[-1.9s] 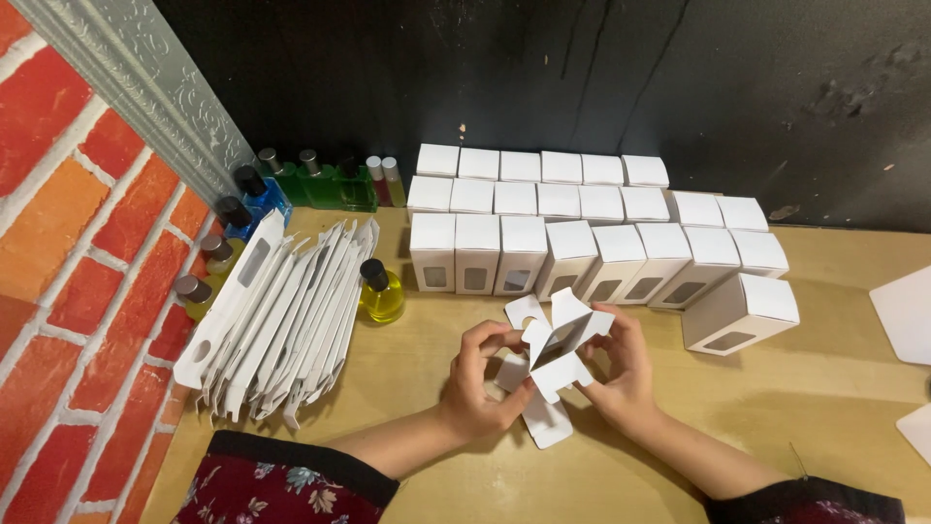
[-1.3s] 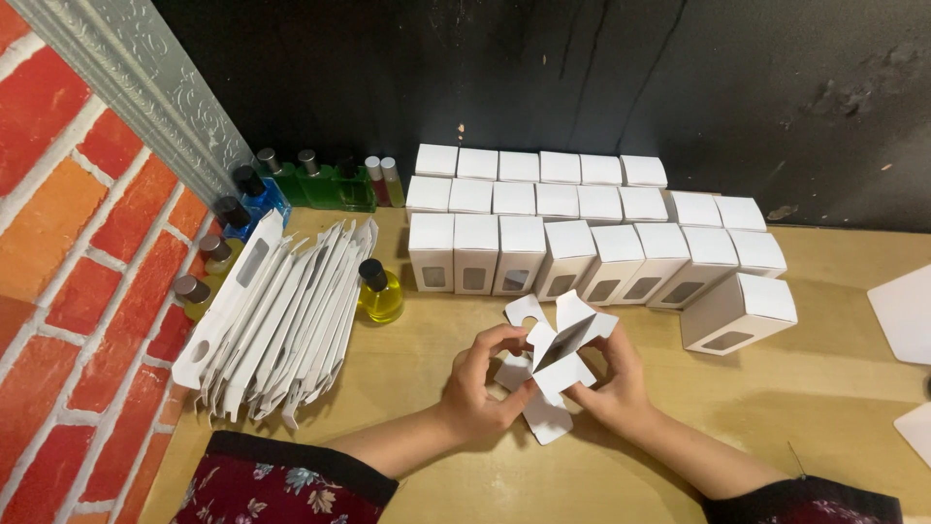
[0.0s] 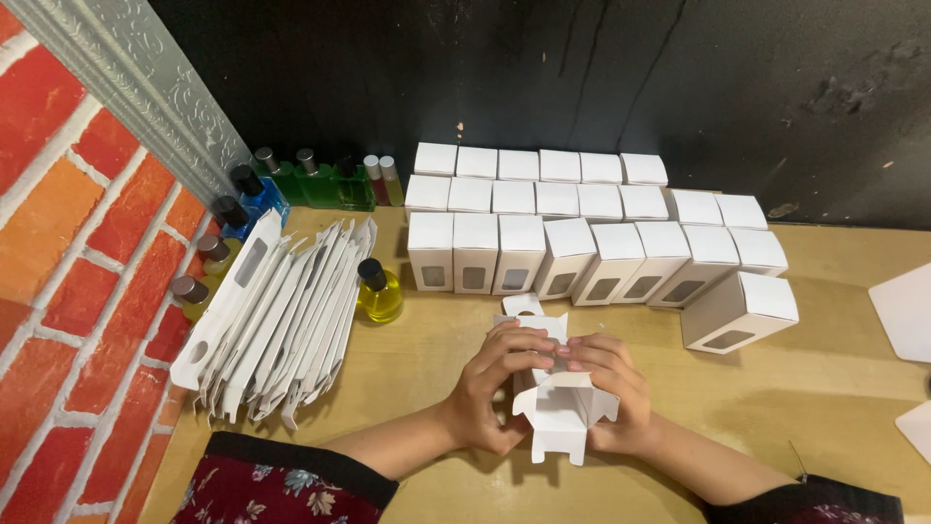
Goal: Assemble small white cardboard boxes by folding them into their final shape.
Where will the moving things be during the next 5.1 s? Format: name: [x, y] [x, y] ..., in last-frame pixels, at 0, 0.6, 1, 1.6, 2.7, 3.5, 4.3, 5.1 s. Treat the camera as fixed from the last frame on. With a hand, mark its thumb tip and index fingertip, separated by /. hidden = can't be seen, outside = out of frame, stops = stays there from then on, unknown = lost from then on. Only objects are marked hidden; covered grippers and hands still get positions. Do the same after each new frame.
white cardboard window box with open flaps: [554, 387] [563, 358] [560, 378] [559, 381] [564, 372] [559, 395] [577, 394] [559, 379]
left hand: [532, 411]/[548, 366] [531, 372]/[531, 328] [532, 407]/[532, 355] [535, 426]/[535, 372] [535, 399]/[524, 326] [526, 399]/[548, 391] [548, 427]/[548, 375] [543, 401]/[526, 379]
right hand: [564, 406]/[569, 369] [599, 375]/[584, 331] [575, 413]/[567, 350] [578, 428]/[568, 367] [569, 399]/[592, 338] [582, 411]/[572, 389] [594, 408]/[601, 358] [588, 438]/[564, 366]

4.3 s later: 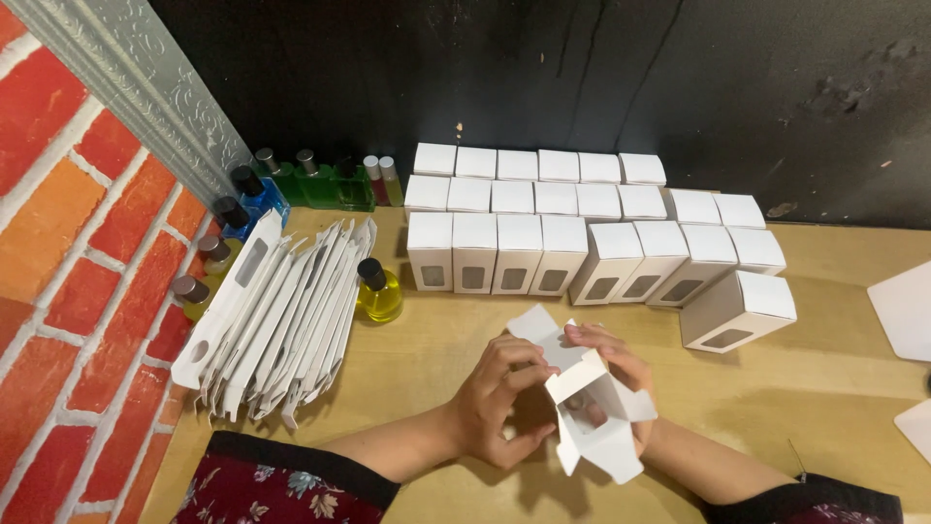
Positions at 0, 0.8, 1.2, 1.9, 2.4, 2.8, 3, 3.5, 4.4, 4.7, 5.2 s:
white cardboard window box with open flaps: [579, 393] [561, 378] [560, 379] [559, 371] [563, 370] [562, 363] [570, 356] [561, 331] [556, 365] [555, 356] [557, 352]
left hand: [551, 426]/[550, 373] [545, 400]/[528, 378] [549, 406]/[530, 376] [507, 356]/[528, 346] [520, 342]/[533, 328] [544, 388]/[536, 298] [541, 375]/[554, 311] [541, 363]/[538, 305] [553, 379]/[547, 336] [521, 406]/[509, 368] [516, 359]/[517, 346]
right hand: [596, 407]/[602, 356] [590, 436]/[565, 365] [594, 439]/[567, 368] [616, 368]/[593, 353] [590, 377]/[584, 344] [574, 371]/[592, 347] [586, 368]/[605, 330] [612, 337]/[653, 288] [604, 387]/[575, 354] [576, 395]/[588, 337] [582, 388]/[593, 333]

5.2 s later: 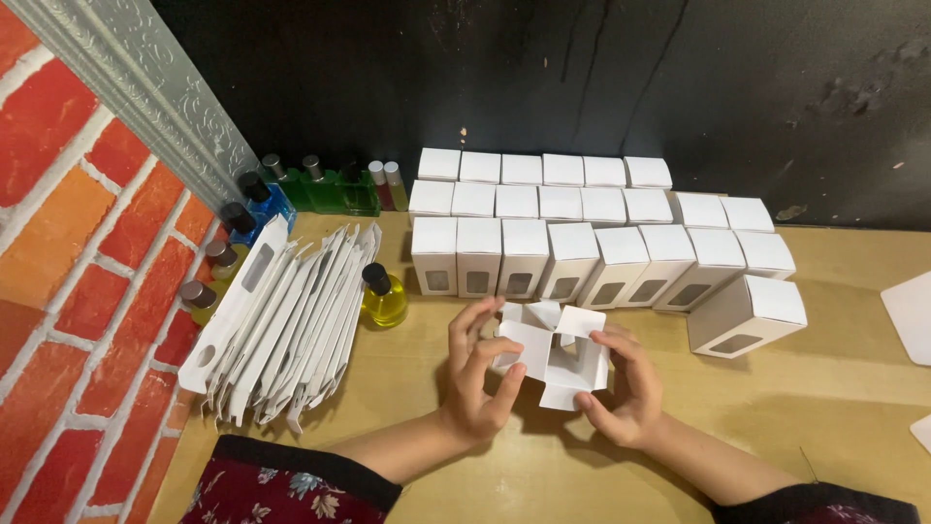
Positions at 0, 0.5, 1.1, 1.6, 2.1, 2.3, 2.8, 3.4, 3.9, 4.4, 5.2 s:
white cardboard window box with open flaps: [560, 357] [560, 359] [558, 356] [557, 358] [557, 356] [554, 354] [559, 342] [563, 358] [560, 358] [561, 358] [551, 337]
left hand: [518, 364]/[520, 351] [562, 405]/[541, 348] [535, 371]/[538, 348] [534, 370]/[541, 364] [533, 369]/[533, 348] [521, 357]/[496, 327] [555, 388]/[530, 327] [533, 370]/[542, 350] [528, 355]/[536, 345] [527, 356]/[539, 345] [555, 384]/[505, 303]
right hand: [585, 394]/[597, 338] [600, 403]/[595, 339] [587, 369]/[596, 336] [585, 369]/[596, 359] [585, 372]/[597, 348] [614, 377]/[592, 341] [587, 370]/[622, 315] [618, 389]/[590, 336] [597, 356]/[591, 339] [596, 356]/[591, 342] [592, 359]/[614, 355]

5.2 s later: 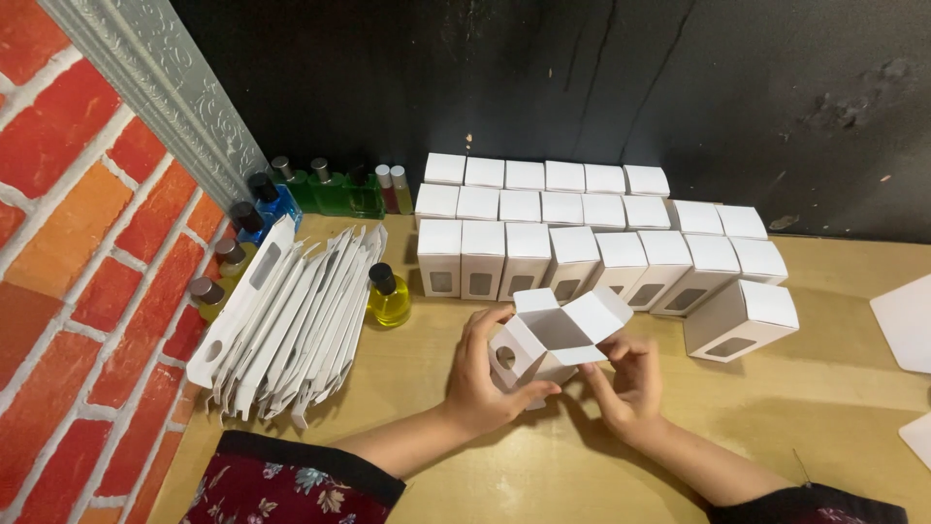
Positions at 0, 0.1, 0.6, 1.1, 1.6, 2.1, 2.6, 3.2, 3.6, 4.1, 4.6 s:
white cardboard window box with open flaps: [551, 344] [551, 346] [559, 359] [560, 369] [560, 369] [561, 370] [582, 361] [564, 374] [561, 377] [564, 374] [557, 360]
left hand: [555, 390]/[506, 310] [556, 382]/[510, 316] [546, 393]/[515, 332] [536, 384]/[537, 352] [532, 382]/[536, 354] [537, 383]/[535, 353] [542, 418]/[550, 359] [554, 407]/[538, 366] [552, 403]/[531, 378] [554, 404]/[529, 371] [538, 389]/[513, 356]
right hand: [591, 367]/[613, 362] [586, 367]/[609, 392] [573, 380]/[577, 359] [585, 392]/[594, 352] [584, 386]/[595, 354] [587, 388]/[591, 353] [611, 374]/[596, 351] [582, 423]/[574, 349] [567, 406]/[565, 358] [573, 403]/[571, 345] [610, 399]/[564, 339]

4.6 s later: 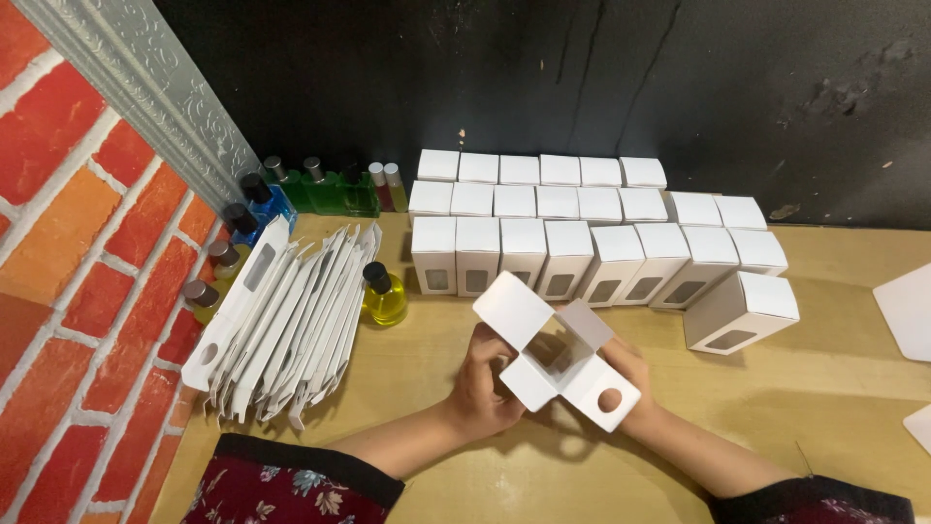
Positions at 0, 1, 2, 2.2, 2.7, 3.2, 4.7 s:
white cardboard window box with open flaps: [557, 354] [565, 363] [563, 368] stops
left hand: [539, 384]/[512, 351] [544, 400]/[546, 353] [530, 371]/[527, 364] [529, 369]/[527, 365] [529, 369]/[527, 362] [536, 375]/[537, 338] [528, 373]/[541, 344]
right hand: [611, 392]/[564, 333] [574, 407]/[563, 351] [562, 384]/[573, 335] [563, 382]/[573, 339] [564, 379]/[570, 335] [582, 386]/[575, 321] [570, 402]/[562, 342]

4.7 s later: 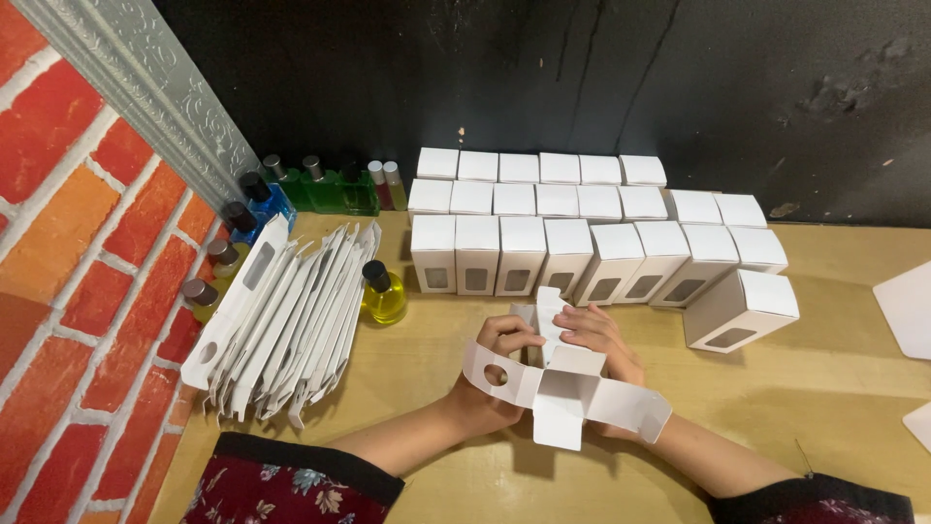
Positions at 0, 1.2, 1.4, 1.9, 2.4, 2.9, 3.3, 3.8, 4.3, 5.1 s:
white cardboard window box with open flaps: [563, 373] [555, 340] [558, 340] [556, 341] [547, 335] [561, 376] [555, 389] [583, 320] [576, 321] [559, 324]
left hand: [529, 371]/[542, 342] [537, 367]/[510, 331] [538, 366]/[510, 326] [535, 365]/[531, 339] [521, 354]/[495, 327] [506, 371]/[542, 352] [502, 357]/[526, 326] [535, 353]/[527, 305] [524, 346]/[518, 319] [561, 384]/[534, 333]
right hand: [572, 400]/[563, 340] [591, 346]/[617, 301] [595, 356]/[613, 320] [586, 361]/[604, 342] [591, 357]/[607, 318] [608, 351]/[584, 333] [582, 353]/[567, 339] [606, 341]/[601, 335] [586, 328]/[585, 341] [580, 349]/[582, 315]

